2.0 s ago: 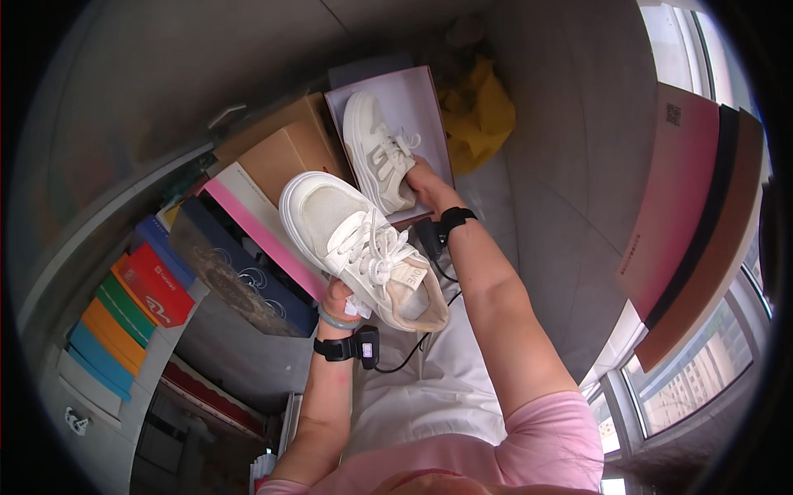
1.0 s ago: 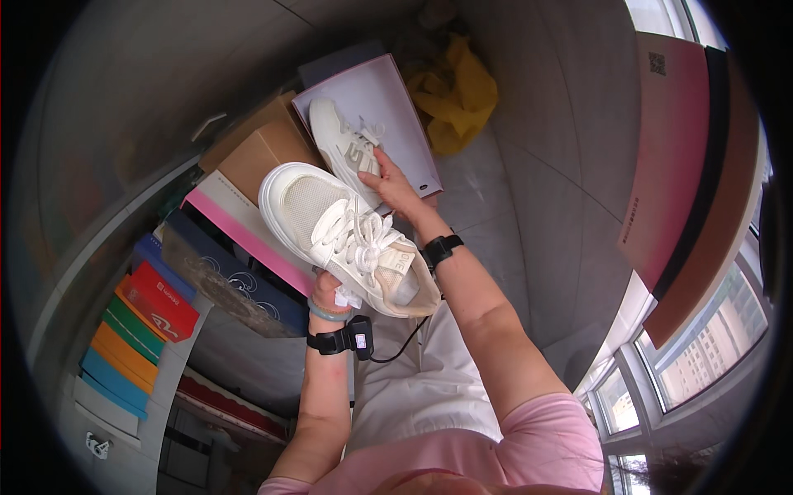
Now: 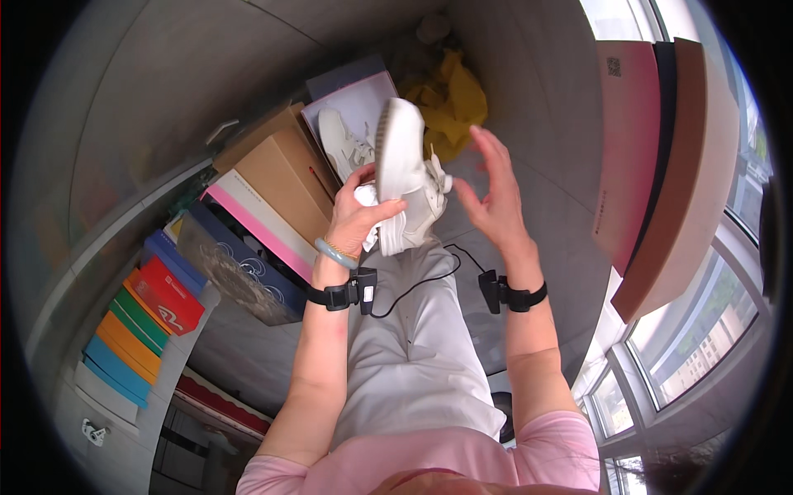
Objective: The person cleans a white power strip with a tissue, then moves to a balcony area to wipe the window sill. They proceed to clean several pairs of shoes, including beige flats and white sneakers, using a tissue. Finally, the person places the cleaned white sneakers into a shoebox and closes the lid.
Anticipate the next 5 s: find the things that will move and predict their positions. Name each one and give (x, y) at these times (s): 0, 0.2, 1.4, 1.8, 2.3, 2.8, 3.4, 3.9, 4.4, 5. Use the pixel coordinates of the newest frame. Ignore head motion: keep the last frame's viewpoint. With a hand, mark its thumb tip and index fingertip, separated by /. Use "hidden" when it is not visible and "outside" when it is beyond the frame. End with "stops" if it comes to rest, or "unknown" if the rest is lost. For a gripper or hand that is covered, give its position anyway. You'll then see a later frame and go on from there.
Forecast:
white sneaker: (406, 177) (412, 185) (381, 125) (389, 137) (389, 137) (389, 137) hidden hidden hidden hidden
crumpled white tissue: (367, 203) (385, 187) (356, 208) (355, 213) (501, 243) (577, 235) (389, 302) (350, 225) (357, 217) (371, 233)
brown Augustus shoebox lid: (688, 186) (688, 186) (688, 186) (688, 186) (675, 180) (704, 216) (488, 239) (362, 157) (368, 153) (368, 148)
left hand: (401, 203)/(383, 169) (406, 205)/(385, 155) (375, 197)/(359, 177) (373, 195)/(363, 183) (551, 224)/(534, 180) (631, 238)/(600, 170) (410, 285)/(400, 244) (349, 203)/(340, 187) (352, 198)/(342, 186) (367, 215)/(348, 204)
right hand: (458, 182)/(464, 137) (449, 189)/(401, 151) (392, 168)/(416, 141) (428, 182)/(429, 183) (585, 256)/(576, 236) (665, 267)/(661, 248) (533, 298)/(542, 244) (436, 200)/(430, 174) (429, 197)/(429, 174) (423, 190)/(435, 175)

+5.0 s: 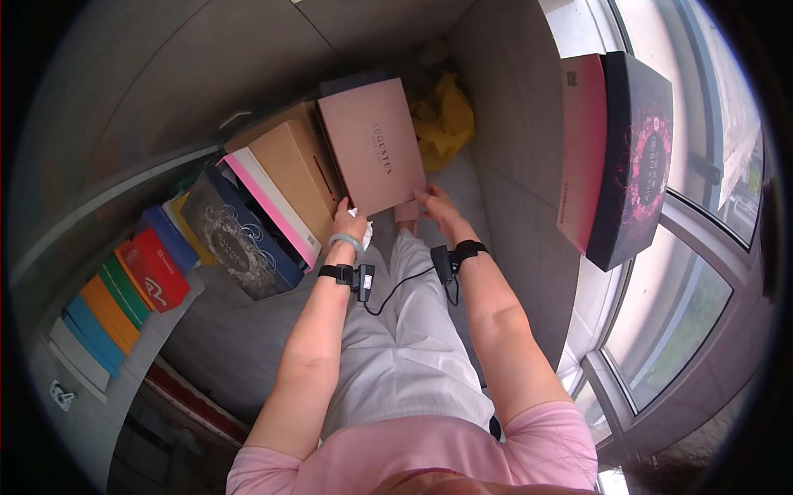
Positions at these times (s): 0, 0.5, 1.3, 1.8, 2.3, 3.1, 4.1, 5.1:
crumpled white tissue: (363, 228) (362, 227) (366, 227) (441, 210) (543, 193) (569, 188) (399, 243) (344, 207)
pink shoebox with navy floral lid: (618, 157) (618, 157) (618, 157) (618, 157) (618, 151) (621, 161) (446, 169) (375, 152)
left hand: (362, 210)/(344, 199) (361, 208)/(343, 196) (361, 206)/(333, 194) (467, 181)/(461, 178) (606, 184)/(539, 131) (613, 181)/(581, 140) (418, 215)/(406, 206) (358, 182)/(343, 177)
right hand: (415, 191)/(427, 181) (413, 175)/(419, 160) (411, 167)/(418, 158) (524, 214)/(508, 202) (607, 249)/(596, 221) (622, 259)/(601, 225) (474, 254)/(475, 215) (446, 173)/(434, 171)

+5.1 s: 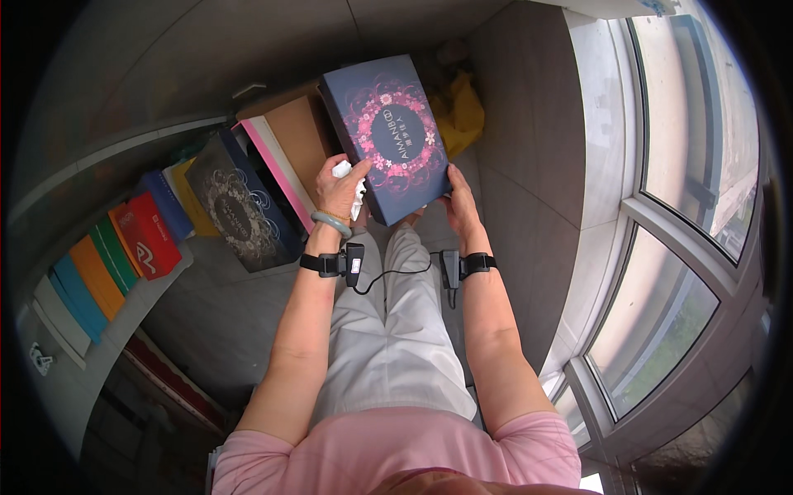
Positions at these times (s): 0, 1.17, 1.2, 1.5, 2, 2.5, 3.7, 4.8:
crumpled white tissue: (352, 186) (359, 193) (359, 192) (363, 187) (360, 182) (360, 191) (346, 211) (485, 242)
left hand: (368, 162)/(353, 157) (368, 167)/(355, 162) (368, 165)/(356, 160) (368, 162)/(356, 158) (365, 158)/(353, 156) (363, 165)/(353, 165) (342, 177)/(336, 177) (483, 222)/(502, 204)
right hand: (453, 165)/(440, 163) (470, 160)/(451, 154) (470, 160)/(452, 153) (468, 160)/(455, 152) (460, 160)/(450, 155) (453, 165)/(444, 165) (471, 181)/(463, 180) (526, 296)/(522, 257)

